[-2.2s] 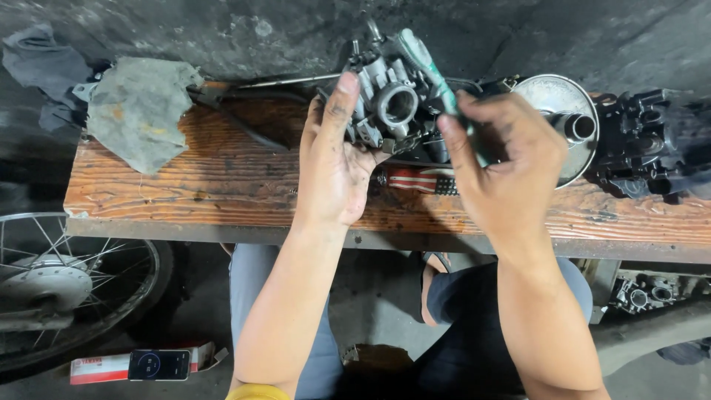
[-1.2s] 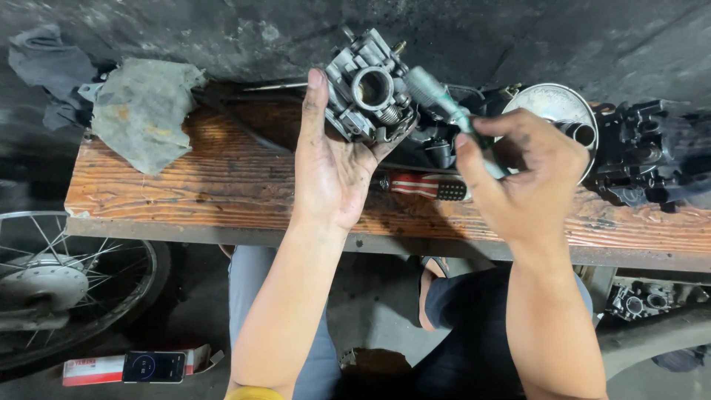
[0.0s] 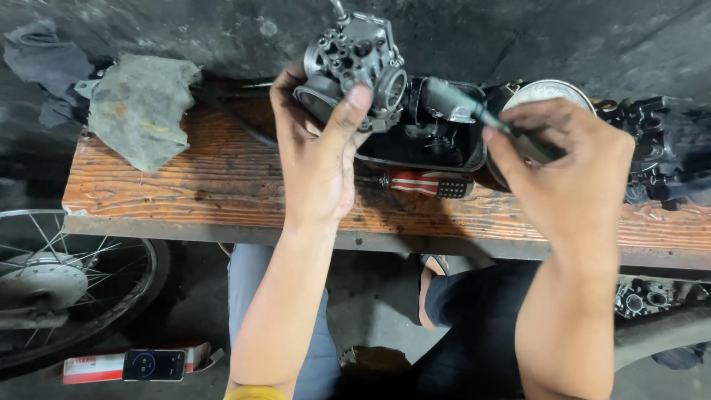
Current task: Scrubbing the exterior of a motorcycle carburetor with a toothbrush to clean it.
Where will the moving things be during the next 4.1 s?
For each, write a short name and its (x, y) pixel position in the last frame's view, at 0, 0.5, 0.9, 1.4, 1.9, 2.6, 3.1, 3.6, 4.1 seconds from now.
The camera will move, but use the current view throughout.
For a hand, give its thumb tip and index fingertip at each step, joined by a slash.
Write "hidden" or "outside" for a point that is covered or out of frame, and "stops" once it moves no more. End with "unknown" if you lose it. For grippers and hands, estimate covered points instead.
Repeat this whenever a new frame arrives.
silver metal carburetor: (351, 72) (353, 74) (342, 74) (350, 75) (355, 73) (364, 79) (354, 76) (358, 77) (369, 80)
green and white toothbrush: (494, 122) (445, 143) (457, 124) (419, 135) (481, 126) (475, 112) (478, 122) (448, 138) (457, 121)
left hand: (359, 100)/(316, 69) (391, 115)/(313, 67) (356, 97)/(303, 73) (353, 95)/(312, 75) (376, 101)/(318, 69) (377, 108)/(327, 65) (373, 104)/(313, 67) (390, 112)/(318, 66) (402, 120)/(330, 68)
right hand: (489, 126)/(501, 120) (441, 149)/(443, 137) (455, 136)/(463, 117) (422, 141)/(429, 142) (463, 129)/(468, 137) (475, 121)/(472, 105) (467, 131)/(480, 111) (430, 163)/(450, 128) (462, 127)/(463, 114)

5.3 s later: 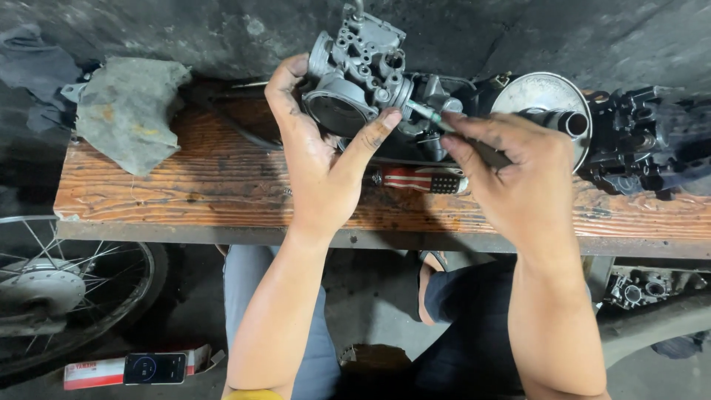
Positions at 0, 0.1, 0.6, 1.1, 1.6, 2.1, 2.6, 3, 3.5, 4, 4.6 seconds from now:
silver metal carburetor: (355, 76) (356, 80) (340, 79) (336, 78) (347, 71) (355, 84) (348, 91) (364, 99) (372, 102) (358, 98) (355, 102)
green and white toothbrush: (449, 127) (451, 117) (468, 116) (487, 97) (431, 137) (439, 135) (496, 92) (482, 107) (426, 136) (459, 126) (458, 119)
left hand: (390, 115)/(313, 64) (390, 114)/(318, 69) (360, 95)/(304, 66) (355, 96)/(302, 67) (380, 123)/(300, 60) (397, 140)/(287, 29) (399, 134)/(300, 31) (417, 138)/(320, 32) (422, 146)/(335, 39) (409, 138)/(315, 33) (404, 136)/(335, 36)
right hand: (444, 140)/(445, 120) (446, 125)/(453, 113) (460, 120)/(473, 112) (485, 92)/(499, 91) (440, 143)/(426, 132) (439, 144)/(423, 131) (497, 101)/(499, 77) (475, 115)/(489, 95) (431, 144)/(431, 132) (461, 137)/(466, 127) (459, 124)/(471, 125)

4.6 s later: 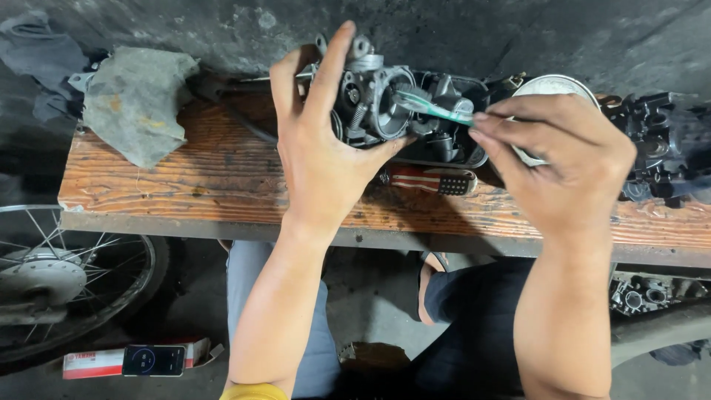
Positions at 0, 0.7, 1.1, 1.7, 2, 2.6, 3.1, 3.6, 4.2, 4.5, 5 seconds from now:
silver metal carburetor: (364, 100) (357, 94) (350, 93) (360, 90) (358, 90) (380, 111) (373, 101) (362, 93) (361, 86) (368, 88) (363, 84)
green and white toothbrush: (469, 120) (462, 114) (447, 144) (450, 137) (442, 150) (461, 122) (467, 146) (493, 118) (427, 137) (434, 119) (462, 136)
left hand: (413, 135)/(347, 32) (395, 117)/(358, 39) (371, 121)/(352, 41) (383, 108)/(380, 50) (377, 130)/(367, 47) (419, 163)/(360, 44) (419, 149)/(346, 32) (409, 131)/(331, 29) (406, 121)/(327, 28) (416, 125)/(334, 31) (411, 112)/(341, 39)
right hand: (470, 125)/(482, 126) (459, 112)/(468, 126) (446, 155)/(450, 139) (467, 134)/(450, 136) (444, 169)/(449, 150) (459, 118)/(466, 134) (468, 150)/(468, 136) (505, 118)/(496, 111) (438, 154)/(437, 133) (440, 133)/(445, 113) (469, 144)/(474, 135)

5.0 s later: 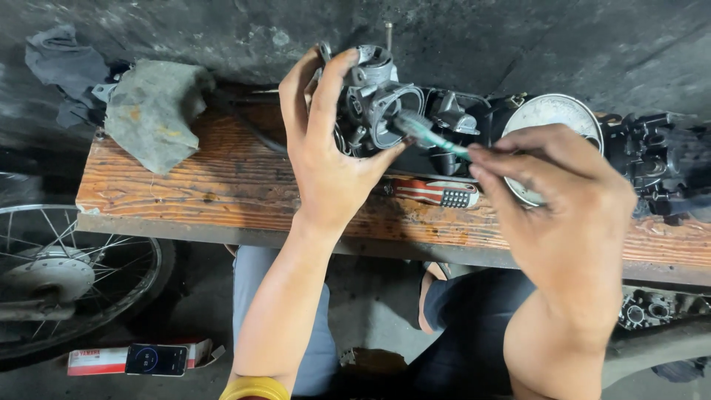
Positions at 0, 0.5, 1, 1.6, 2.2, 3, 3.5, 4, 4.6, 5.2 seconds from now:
silver metal carburetor: (372, 102) (373, 107) (365, 107) (392, 115) (378, 110) (367, 95) (376, 67) (394, 73) (391, 91) (359, 96)
green and white toothbrush: (464, 153) (445, 155) (451, 142) (449, 151) (461, 154) (487, 148) (452, 143) (454, 146) (477, 148) (461, 154)
left hand: (417, 128)/(353, 61) (419, 119)/(376, 71) (410, 117)/(371, 67) (396, 116)/(407, 82) (409, 120)/(394, 73) (365, 108)/(391, 74) (364, 80)/(401, 32) (379, 90)/(434, 39) (399, 131)/(431, 45) (373, 143)/(321, 54)
right hand: (471, 161)/(476, 153) (448, 163)/(450, 149) (450, 131)/(457, 145) (441, 161)/(444, 140) (449, 160)/(453, 146) (477, 158)/(494, 147) (446, 159)/(456, 140) (452, 163)/(466, 162) (480, 157)/(488, 157) (472, 162)/(461, 148)

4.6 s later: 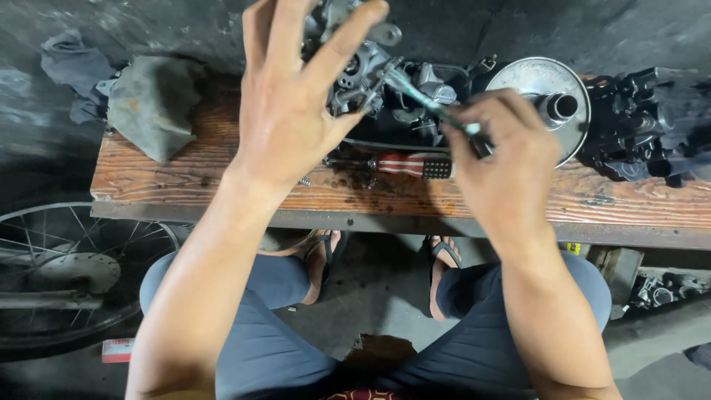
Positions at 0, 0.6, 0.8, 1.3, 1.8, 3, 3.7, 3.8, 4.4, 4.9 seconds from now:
silver metal carburetor: (351, 61) (322, 69) (337, 72) (333, 72) (320, 73) (347, 82) (351, 82) (356, 85) (326, 85) (336, 86)
green and white toothbrush: (442, 112) (434, 123) (419, 127) (417, 123) (433, 112) (431, 106) (444, 121) (438, 123) (465, 96) (416, 138)
left hand: (371, 104)/(374, 7) (335, 111)/(285, 32) (343, 127)/(308, 50) (348, 122)/(290, 39) (288, 88)/(332, 61) (373, 124)/(309, 39) (388, 127)/(296, 44) (390, 128)/(299, 50) (375, 116)/(267, 54) (376, 116)/(279, 52)
right hand: (447, 122)/(453, 120) (445, 129)/(434, 117) (434, 128)/(423, 123) (430, 125)/(416, 114) (440, 117)/(439, 104) (439, 107)/(437, 101) (450, 110)/(450, 114) (439, 118)/(441, 117) (477, 106)/(471, 92) (416, 152)/(425, 143)

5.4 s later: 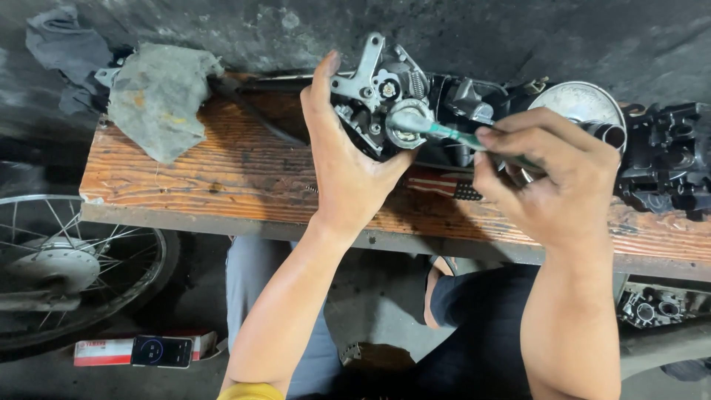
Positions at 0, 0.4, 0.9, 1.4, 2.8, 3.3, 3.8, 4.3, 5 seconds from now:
silver metal carburetor: (384, 100) (380, 97) (388, 99) (386, 105) (406, 121) (405, 121) (405, 122) (405, 121) (385, 97)
green and white toothbrush: (472, 141) (501, 127) (502, 129) (459, 148) (494, 119) (493, 128) (509, 115) (494, 126) (494, 138)
left hand: (414, 138)/(332, 59) (420, 134)/(331, 55) (420, 141)/(347, 56) (413, 138)/(350, 60) (416, 171)/(386, 68) (412, 169)/(386, 67) (416, 169)/(386, 65) (410, 158)/(395, 74) (424, 148)/(333, 37)
right hand: (476, 144)/(485, 145) (509, 124)/(516, 126) (510, 124)/(512, 120) (468, 155)/(456, 140) (506, 125)/(509, 113) (508, 132)/(507, 128) (527, 112)/(527, 114) (506, 126)/(506, 122) (505, 141)/(503, 130)

